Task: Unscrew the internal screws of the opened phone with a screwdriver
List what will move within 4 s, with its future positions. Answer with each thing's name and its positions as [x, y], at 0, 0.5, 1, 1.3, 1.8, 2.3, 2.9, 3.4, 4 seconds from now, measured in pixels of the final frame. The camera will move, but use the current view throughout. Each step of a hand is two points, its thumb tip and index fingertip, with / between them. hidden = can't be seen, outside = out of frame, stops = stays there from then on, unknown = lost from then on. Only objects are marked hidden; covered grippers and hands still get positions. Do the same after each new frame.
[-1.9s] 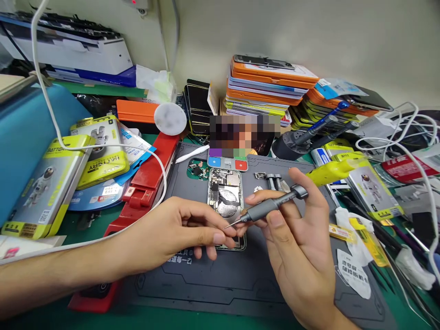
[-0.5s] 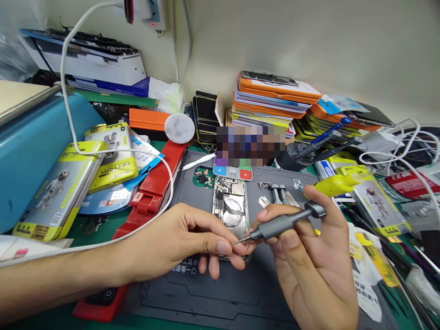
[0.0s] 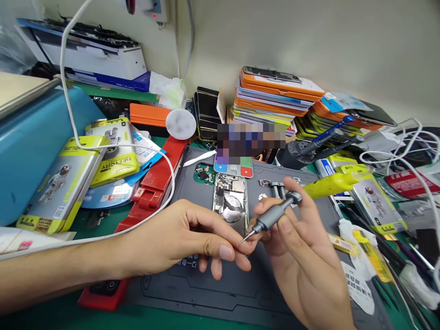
gray precision screwdriver: [272, 215] [266, 217] [263, 228] [249, 239] [236, 245] [226, 251] [231, 253] [316, 200] [299, 209]
left hand: [244, 252]/[252, 252] [244, 245]/[249, 250] [213, 183]/[197, 210] [214, 185]/[202, 212] [219, 192]/[204, 220] [217, 192]/[205, 223] [220, 194]/[205, 228] [214, 193]/[206, 219] [214, 201]/[203, 220]
right hand: [277, 212]/[276, 180] [273, 211]/[270, 180] [259, 233]/[281, 196] [243, 246]/[258, 214] [236, 251]/[237, 224] [248, 269]/[224, 244] [229, 275]/[223, 243] [326, 185]/[320, 157] [298, 206]/[291, 195]

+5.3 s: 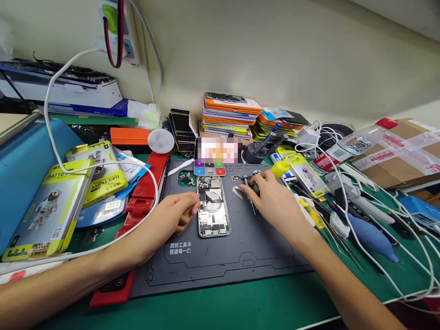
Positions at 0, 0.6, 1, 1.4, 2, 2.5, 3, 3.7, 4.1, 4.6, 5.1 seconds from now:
gray precision screwdriver: [249, 191] [257, 186] [249, 187] [245, 194] [245, 197] [226, 214] [275, 190] hidden hidden hidden hidden
gray precision screwdriver: [252, 191] [252, 191] [252, 191] [252, 191] [252, 191] [252, 191] [252, 191] [244, 197] stops
left hand: [199, 199]/[190, 215] [199, 201]/[191, 216] [200, 201]/[193, 216] [199, 198]/[195, 216] [202, 193]/[201, 212] [207, 203]/[210, 203] [206, 204]/[208, 207] [207, 205]/[209, 209] [205, 205]/[209, 211] stops
right hand: [242, 186]/[255, 183] [252, 180]/[256, 182] [249, 187]/[245, 185] [239, 202]/[241, 181] [242, 203]/[244, 180] [227, 218]/[228, 197] [271, 186]/[280, 160] [247, 184]/[251, 181] [251, 186]/[247, 169] [253, 179]/[246, 172] [251, 181]/[242, 170]

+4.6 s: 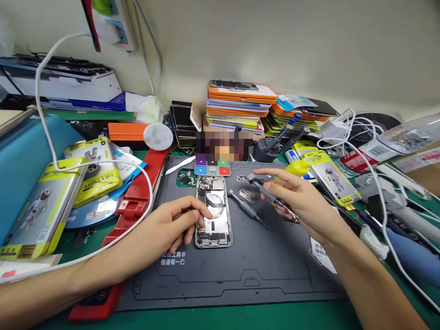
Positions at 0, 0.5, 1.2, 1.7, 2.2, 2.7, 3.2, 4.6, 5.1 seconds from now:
gray precision screwdriver: [270, 195] [260, 193] [264, 189] [272, 198] [267, 209] [267, 191] [268, 188] [229, 218] [215, 228]
left hand: [202, 211]/[205, 220] [202, 209]/[205, 219] [203, 210]/[207, 220] [203, 214]/[205, 225] [212, 215]/[210, 234] [210, 215]/[208, 236] [211, 215]/[210, 234] [197, 231]/[208, 234] [195, 232]/[204, 240]
right hand: [261, 182]/[254, 171] [257, 184]/[249, 170] [260, 180]/[248, 172] [264, 186]/[258, 179] [260, 195]/[250, 186] [261, 184]/[256, 174] [263, 179]/[258, 170] [227, 227]/[230, 197] [215, 230]/[211, 214]

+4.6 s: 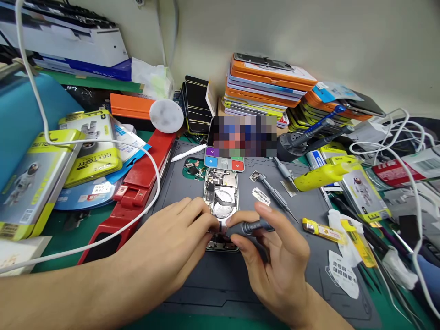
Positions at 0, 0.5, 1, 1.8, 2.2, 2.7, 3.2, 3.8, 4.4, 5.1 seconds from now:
gray precision screwdriver: [246, 228] [228, 237] [233, 237] [229, 241] [240, 243] [258, 235] [245, 240] [235, 248] [241, 246] [259, 247]
left hand: [202, 232]/[213, 235] [200, 232]/[209, 243] [205, 232]/[215, 236] [209, 229]/[207, 240] [210, 233]/[213, 240] [214, 226]/[212, 241] [213, 210]/[206, 229] [217, 215]/[208, 232] [217, 240]/[213, 249] [217, 247]/[220, 258]
right hand: [240, 235]/[253, 204] [227, 239]/[226, 221] [250, 252]/[234, 223] [227, 248]/[223, 227] [233, 249]/[247, 229] [250, 244]/[268, 210] [242, 250]/[249, 223] [225, 260]/[227, 227] [240, 263]/[240, 233] [252, 253]/[268, 229]

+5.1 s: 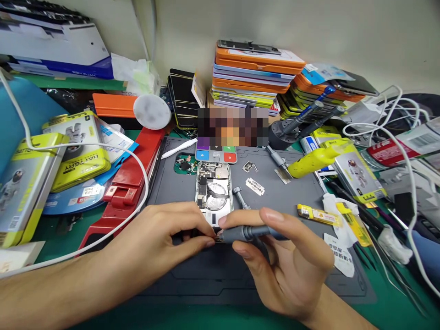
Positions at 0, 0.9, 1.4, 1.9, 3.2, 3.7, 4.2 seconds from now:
gray precision screwdriver: [246, 233] [256, 216] [254, 217] [252, 219] [271, 220] [252, 220] hidden
left hand: [210, 238]/[214, 248] [211, 260]/[212, 267] [218, 258]/[209, 258] [225, 273]/[221, 261] [219, 281]/[226, 259] [221, 278]/[223, 255] [216, 260]/[220, 258]
right hand: [243, 240]/[252, 214] [251, 220]/[250, 200] unknown

